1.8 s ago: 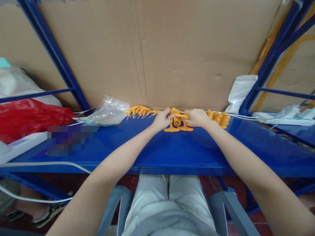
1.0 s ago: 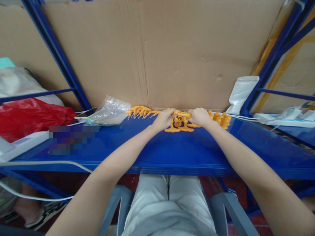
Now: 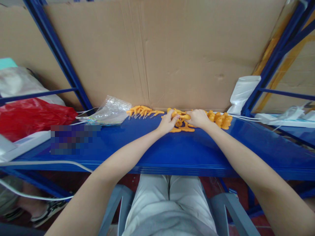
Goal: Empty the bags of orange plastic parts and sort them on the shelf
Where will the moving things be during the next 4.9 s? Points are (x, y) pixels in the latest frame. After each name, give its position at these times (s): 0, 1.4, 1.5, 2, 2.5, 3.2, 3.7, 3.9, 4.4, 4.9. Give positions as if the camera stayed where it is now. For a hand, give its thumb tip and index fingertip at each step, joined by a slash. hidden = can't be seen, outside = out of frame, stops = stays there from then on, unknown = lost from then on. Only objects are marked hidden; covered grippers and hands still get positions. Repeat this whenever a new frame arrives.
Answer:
orange T-handle corkscrew: (175, 115) (174, 111) (173, 110) (171, 109) stops
orange plastic corkscrew sleeve: (186, 117) (187, 113) (187, 113) (186, 110) (190, 110) (196, 106) (208, 106) (211, 107) (207, 110) (204, 117)
left hand: (179, 115)/(176, 117) (174, 113)/(173, 114) (173, 112)/(172, 113) (170, 111)/(170, 111) stops
right hand: (184, 117)/(187, 117) (186, 114)/(188, 112) (184, 115)/(185, 111) (185, 112)/(183, 110) (190, 111)/(189, 108) (195, 109)/(197, 107) (205, 108)/(208, 104) (207, 110)/(210, 105) (202, 113)/(202, 108) (203, 118)/(201, 114)

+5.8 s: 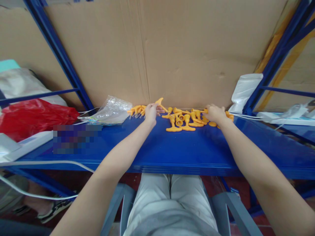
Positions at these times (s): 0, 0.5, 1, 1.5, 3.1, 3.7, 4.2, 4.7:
orange T-handle corkscrew: (159, 104) (149, 99) (154, 107) (154, 110) hidden hidden hidden hidden
orange T-handle corkscrew: (166, 117) (166, 117) (166, 117) (166, 117) (167, 116) (167, 116) (168, 108) (175, 113)
orange plastic corkscrew sleeve: (170, 110) (170, 110) (170, 110) (170, 110) (171, 110) (173, 110) (176, 101) (184, 113)
left hand: (159, 101)/(158, 104) (150, 99)/(149, 97) (154, 104)/(155, 104) (158, 109)/(159, 108) (172, 115)/(170, 115) (171, 116)/(170, 117) (174, 104)/(172, 106) (175, 118)/(177, 116)
right hand: (204, 112)/(204, 110) (201, 112)/(200, 110) (200, 112)/(199, 110) (199, 113)/(198, 110) (197, 114)/(196, 111) (197, 114)/(195, 111) (193, 112)/(193, 107) (180, 116)/(178, 111)

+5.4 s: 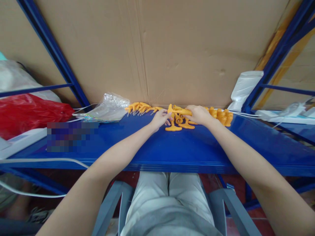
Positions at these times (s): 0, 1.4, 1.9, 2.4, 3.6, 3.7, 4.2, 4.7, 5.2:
left hand: (171, 113)/(171, 113) (170, 110)/(168, 112) (171, 112)/(170, 113) (172, 111)/(172, 113) (167, 108)/(168, 109) (166, 107)/(167, 107) (167, 107)/(168, 108) (166, 109)/(168, 110) (174, 111)/(174, 112)
right hand: (184, 115)/(184, 112) (180, 115)/(180, 114) (184, 112)/(183, 111) (181, 117)/(180, 115) (180, 116)/(183, 116) (180, 116)/(182, 116) (183, 111)/(182, 108) (186, 109)/(183, 105) (185, 119)/(186, 121)

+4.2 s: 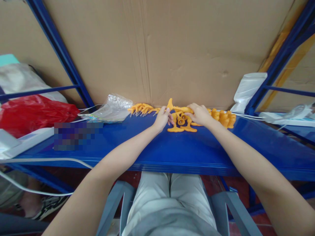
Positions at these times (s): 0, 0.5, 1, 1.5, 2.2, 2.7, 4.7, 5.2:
orange T-handle corkscrew: (171, 107) (171, 107) (177, 110) (176, 109) (170, 110) stops
orange plastic corkscrew sleeve: (187, 109) (187, 108) (189, 116) (190, 112) (189, 112) (193, 107) hidden hidden
left hand: (169, 108)/(171, 109) (169, 110)/(170, 111) (177, 112)/(176, 113) (175, 112)/(175, 114) (168, 111)/(170, 111) stops
right hand: (185, 112)/(185, 110) (188, 110)/(186, 107) (187, 120)/(189, 122) (193, 113)/(192, 111) (189, 114)/(188, 110) (193, 110)/(193, 107) unknown

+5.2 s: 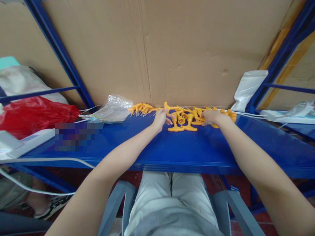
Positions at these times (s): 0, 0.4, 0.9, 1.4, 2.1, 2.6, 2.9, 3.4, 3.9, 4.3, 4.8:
orange T-handle corkscrew: (168, 108) (168, 108) (169, 109) (171, 107) (183, 101) (182, 105) (180, 108) (159, 105) (155, 107) stops
left hand: (167, 109)/(170, 110) (167, 110)/(170, 110) (167, 110)/(169, 110) (168, 108)/(168, 108) (181, 118)/(179, 115) (186, 121)/(184, 122) (183, 120)/(183, 122) (163, 112)/(165, 113) (157, 112)/(159, 113) (158, 111)/(159, 112) (157, 114)/(157, 112)
right hand: (203, 123)/(200, 120) (199, 122)/(193, 117) (195, 121)/(190, 115) (188, 112)/(186, 114) (178, 113)/(184, 117) (176, 113)/(183, 118) (175, 114)/(182, 120) (180, 115)/(181, 118) (183, 115)/(182, 118) (184, 115)/(182, 117) (195, 110)/(191, 111)

